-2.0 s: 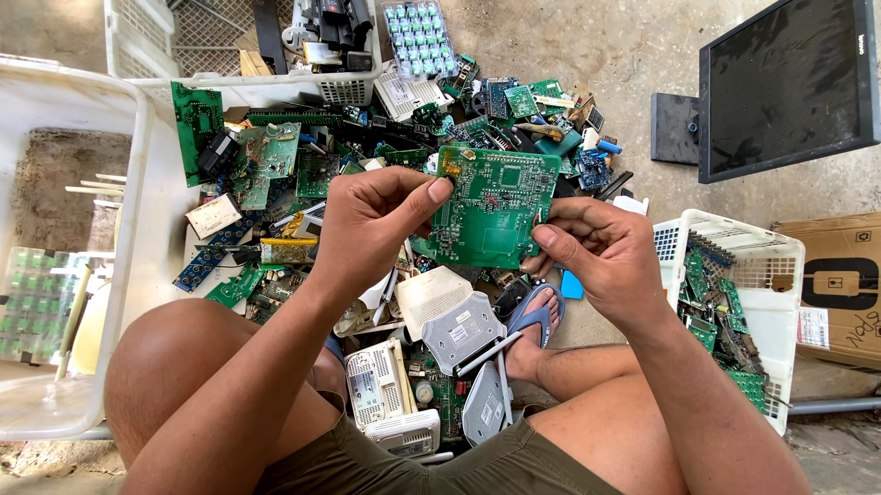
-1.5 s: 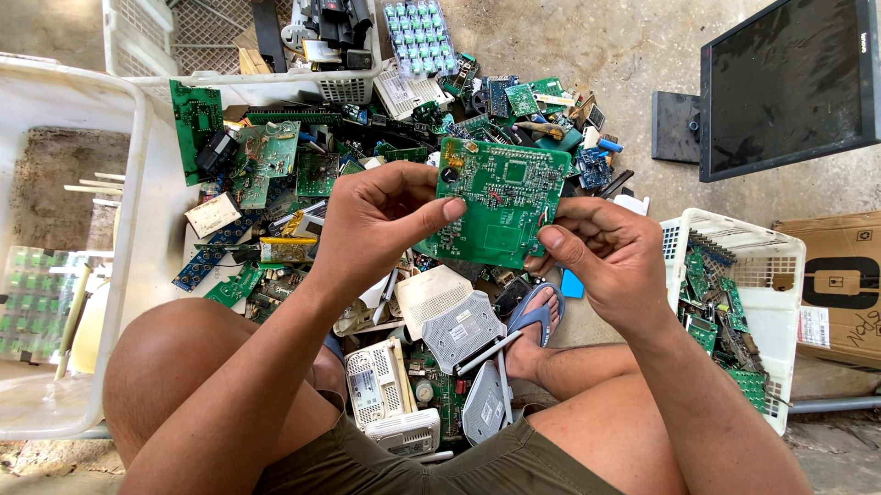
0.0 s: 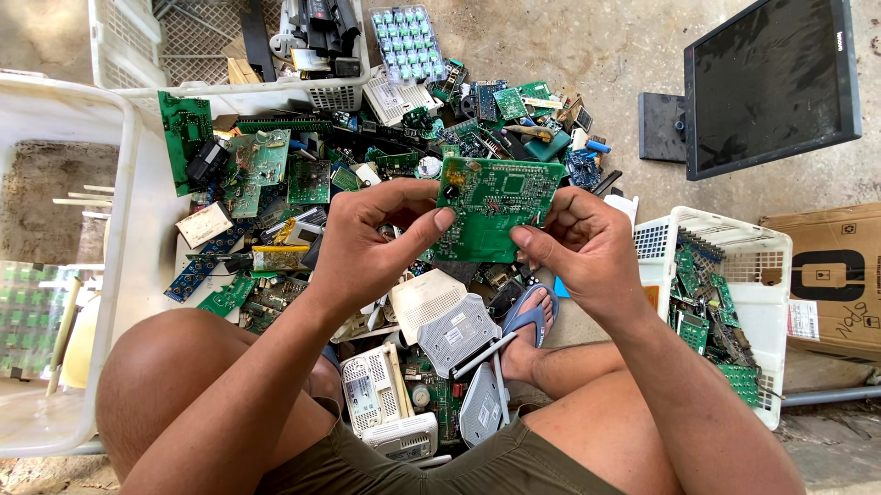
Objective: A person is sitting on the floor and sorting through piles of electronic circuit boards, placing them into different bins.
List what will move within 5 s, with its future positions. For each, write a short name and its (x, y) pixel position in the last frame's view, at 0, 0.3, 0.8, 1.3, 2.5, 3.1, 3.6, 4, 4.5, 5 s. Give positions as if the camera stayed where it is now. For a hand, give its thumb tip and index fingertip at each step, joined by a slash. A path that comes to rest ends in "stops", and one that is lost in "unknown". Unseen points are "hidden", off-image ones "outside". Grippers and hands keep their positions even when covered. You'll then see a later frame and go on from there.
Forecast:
square green circuit board with LCD: (496, 210) (497, 214) (500, 201) (505, 195) (498, 199) (495, 198) (490, 196) (493, 196) (448, 243) (478, 198)
left hand: (445, 217)/(445, 188) (438, 206)/(450, 188) (428, 199)/(439, 181) (438, 214)/(446, 191) (455, 225)/(453, 205) (456, 220)/(452, 201) (453, 216)/(450, 197) (436, 207)/(440, 196) (429, 181)/(426, 169) (460, 237)/(459, 183)
right hand: (515, 234)/(526, 217) (545, 203)/(541, 232) (532, 217)/(541, 210) (556, 205)/(551, 204) (541, 224)/(536, 195) (537, 222)/(534, 193) (532, 222)/(529, 194) (534, 222)/(531, 196) (451, 301)/(444, 280) (477, 258)/(471, 238)

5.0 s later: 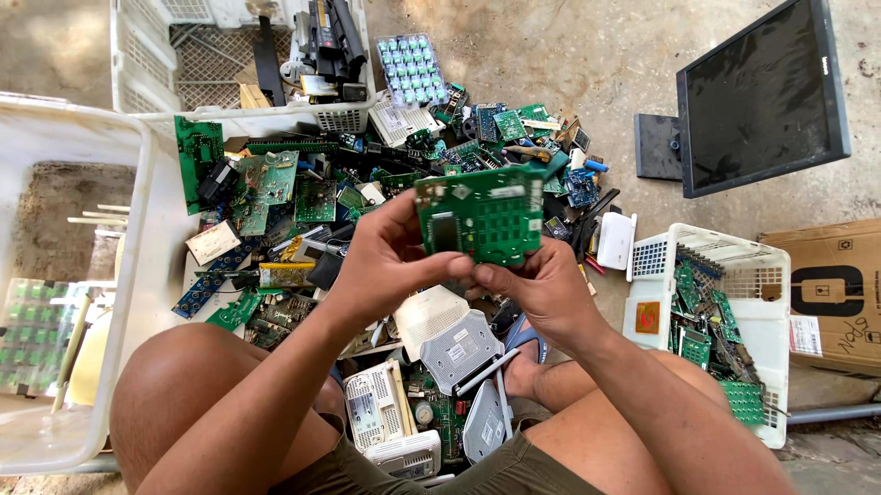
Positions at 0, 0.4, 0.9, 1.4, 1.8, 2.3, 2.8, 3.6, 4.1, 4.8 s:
square green circuit board with LCD: (480, 217) (479, 229) (472, 235) (481, 246) (464, 247) (475, 244) (465, 246) (511, 248) (815, 240) (685, 289)
left hand: (464, 253)/(463, 203) (464, 254)/(457, 199) (468, 251)/(455, 214) (478, 267)/(465, 225) (470, 242)/(457, 224) (477, 262)/(462, 223) (474, 248)/(457, 226) (420, 219)/(440, 221) (414, 207)/(424, 216) (426, 256)/(427, 259)
right hand: (480, 274)/(474, 255) (521, 253)/(534, 167) (493, 265)/(508, 188) (515, 237)/(518, 198) (490, 265)/(500, 202) (491, 267)/(506, 197) (483, 264)/(497, 201) (543, 250)/(538, 207) (810, 266)/(820, 260) (696, 291)/(688, 290)

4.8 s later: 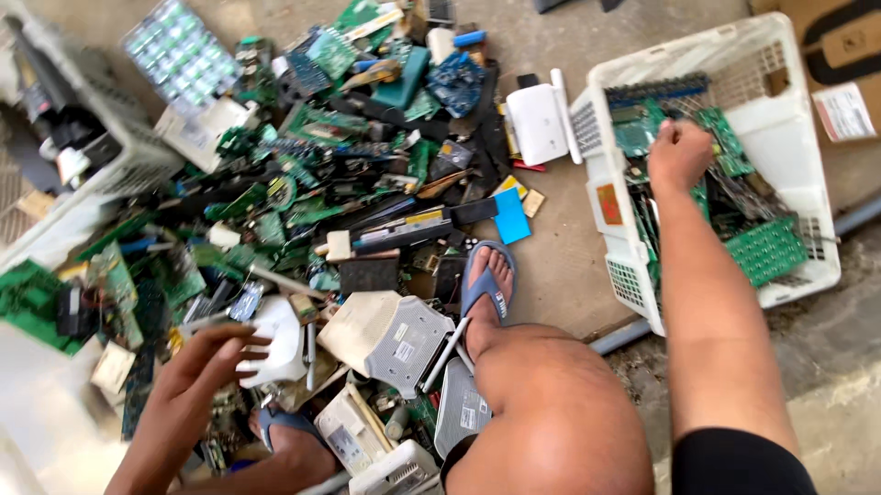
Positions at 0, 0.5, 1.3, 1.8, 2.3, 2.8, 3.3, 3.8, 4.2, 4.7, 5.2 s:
small rectangular green circuit board: hidden hidden (327, 201) (31, 429) (22, 396) outside outside (60, 457) (63, 458) (105, 396) (62, 393)
left hand: (232, 341)/(253, 329) (371, 420)/(354, 371) (310, 422)/(288, 378) outside outside outside outside outside outside outside outside/(12, 385)
right hand: (668, 127)/(656, 132) (429, 187)/(429, 175) (334, 183)/(352, 184) (125, 416)/(121, 363) (73, 407)/(45, 317) (57, 444)/outside (109, 434)/(4, 352) (102, 423)/(49, 332) (98, 448)/(58, 354) (149, 372)/(143, 306) (106, 399)/(95, 306)

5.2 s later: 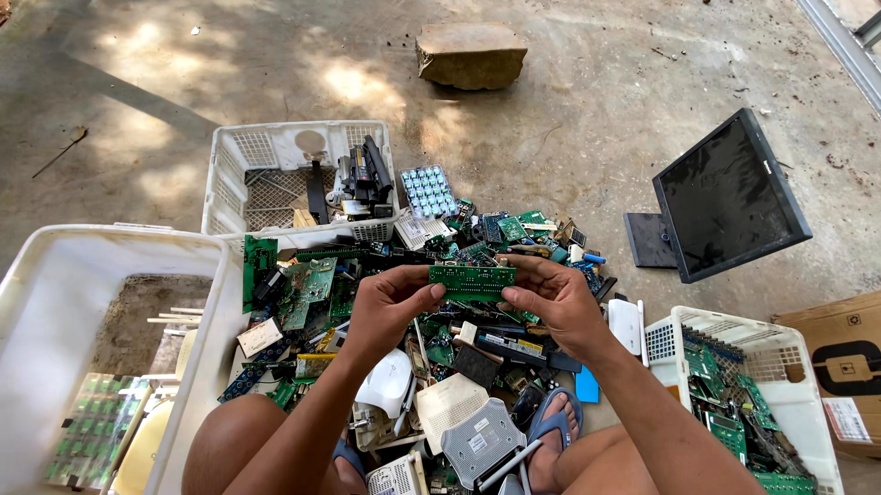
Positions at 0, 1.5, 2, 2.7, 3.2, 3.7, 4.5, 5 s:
small rectangular green circuit board: (472, 283) (456, 284) (489, 297) (470, 290) (449, 287) (452, 291) (480, 312) (493, 327)
left hand: (442, 290)/(440, 272) (458, 295)/(466, 277) (462, 306)/(465, 290) (441, 292)/(438, 256) (436, 286)/(444, 254) (439, 291)/(451, 258) (489, 326)/(494, 307) (499, 314)/(504, 304)
right hand: (506, 291)/(503, 259) (475, 311)/(472, 295) (517, 307)/(515, 287) (510, 296)/(503, 277) (483, 330)/(477, 318) (490, 324)/(474, 316) (505, 321)/(502, 302) (530, 312)/(525, 302)

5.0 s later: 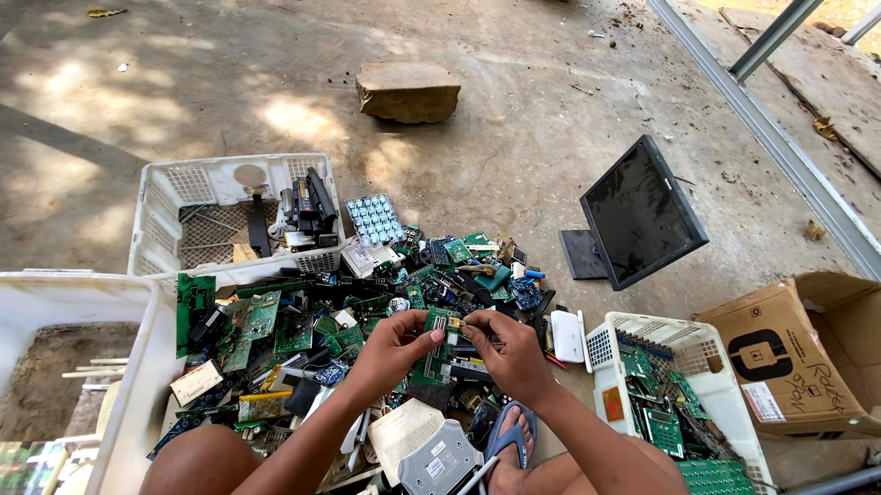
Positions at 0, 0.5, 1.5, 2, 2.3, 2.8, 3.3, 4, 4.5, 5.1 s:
small rectangular green circuit board: (436, 344) (437, 351) (452, 344) (433, 335) (452, 345) (649, 356) (652, 376) (639, 376) (632, 367) hidden
left hand: (441, 330)/(446, 321) (438, 342)/(445, 315) (449, 357)/(449, 328) (421, 350)/(425, 320) (435, 374)/(446, 326) (385, 361)/(389, 357) (376, 407)/(374, 365) (317, 433)/(311, 404) (361, 420)/(357, 388) (396, 435)/(404, 414)
right hand: (470, 326)/(464, 317) (462, 355)/(458, 313) (465, 363)/(464, 333) (453, 347)/(449, 319) (469, 338)/(456, 328) (648, 372)/(655, 368) (654, 390)/(664, 389) (638, 380)/(643, 378) (626, 368)/(633, 368) (467, 303)/(471, 298)

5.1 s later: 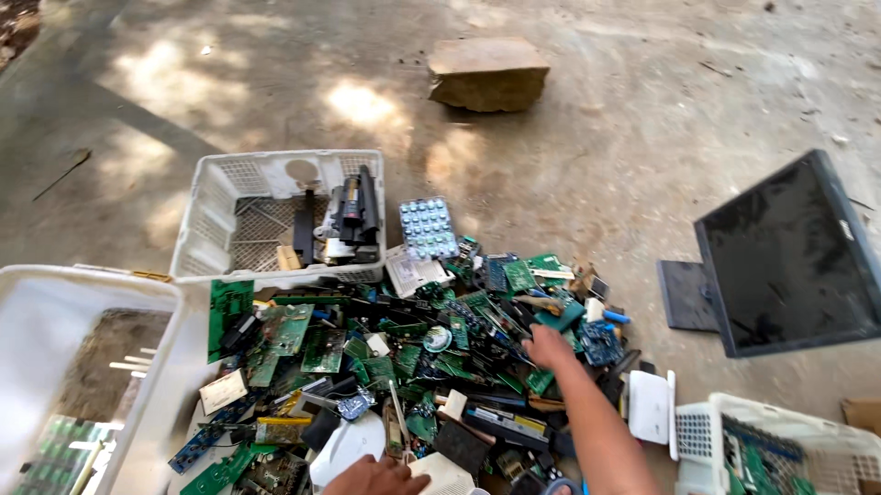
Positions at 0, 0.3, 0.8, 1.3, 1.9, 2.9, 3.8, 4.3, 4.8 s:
long dark blue circuit board strip: (489, 319) (489, 319) (496, 339) (472, 365) (441, 377) (396, 377) (354, 344) (424, 460) (394, 402)
left hand: outside/(423, 481) outside/(420, 473) outside/(412, 484) (411, 418)/(427, 356) (327, 350)/(348, 328) (391, 409)/(395, 355) (365, 376)/(385, 345) (426, 457)/(443, 431) (388, 385)/(416, 368)
right hand: (523, 340)/(530, 332) (515, 344)/(523, 330) (517, 343)/(518, 346) (533, 407)/(515, 402) (505, 414)/(497, 375) outside/(437, 430) outside/(413, 477) outside/(460, 413) outside/(384, 445)

